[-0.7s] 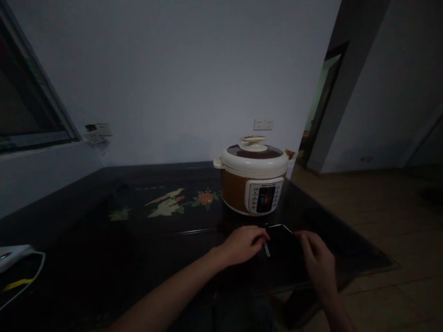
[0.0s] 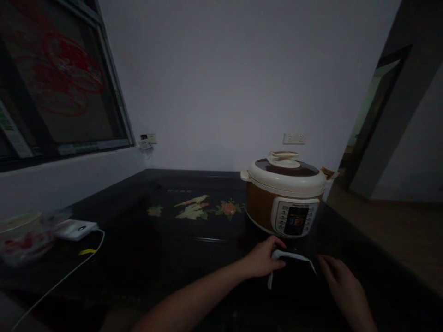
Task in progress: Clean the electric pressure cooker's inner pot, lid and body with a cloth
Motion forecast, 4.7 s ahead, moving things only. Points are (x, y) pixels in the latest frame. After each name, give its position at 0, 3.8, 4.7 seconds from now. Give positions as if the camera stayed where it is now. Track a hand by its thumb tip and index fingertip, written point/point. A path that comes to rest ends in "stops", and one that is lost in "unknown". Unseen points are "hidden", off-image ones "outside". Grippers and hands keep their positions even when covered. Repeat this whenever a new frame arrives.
brown and cream electric pressure cooker: (284, 197) (261, 203) (262, 198)
black cloth with white edging: (294, 274) (183, 226) (183, 226)
right hand: (319, 260)/(315, 258) (301, 176)/(299, 178) (252, 158)/(247, 152)

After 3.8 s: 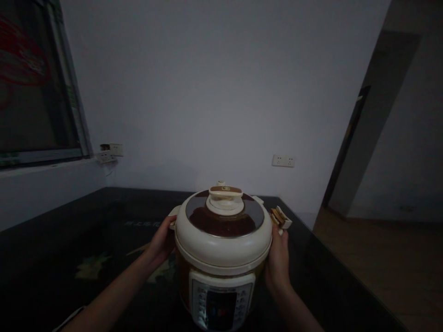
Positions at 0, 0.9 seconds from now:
right hand: (275, 224)/(274, 221) (211, 197)/(209, 186)

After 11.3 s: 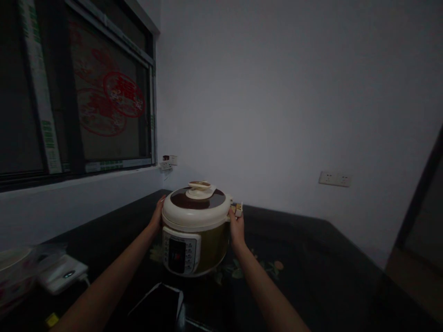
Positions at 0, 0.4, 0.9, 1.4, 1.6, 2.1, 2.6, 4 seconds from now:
brown and cream electric pressure cooker: (196, 231) (197, 232) (229, 246) (250, 259) (251, 259) (255, 258) (255, 248) (253, 250)
black cloth with white edging: (156, 308) (156, 308) (156, 308) (156, 308) (156, 308) (156, 308) (156, 308) outside
left hand: (165, 196)/(169, 196) (165, 201)/(168, 199) (191, 210)/(188, 205) (204, 218)/(200, 212) (204, 218)/(201, 211) (206, 218)/(203, 211) (196, 216)/(192, 207) outside
right hand: (231, 208)/(231, 206) (236, 208)/(235, 207) (273, 219)/(270, 218) (299, 229)/(294, 226) (300, 230)/(295, 225) (303, 231)/(300, 227) (312, 241)/(314, 234) outside

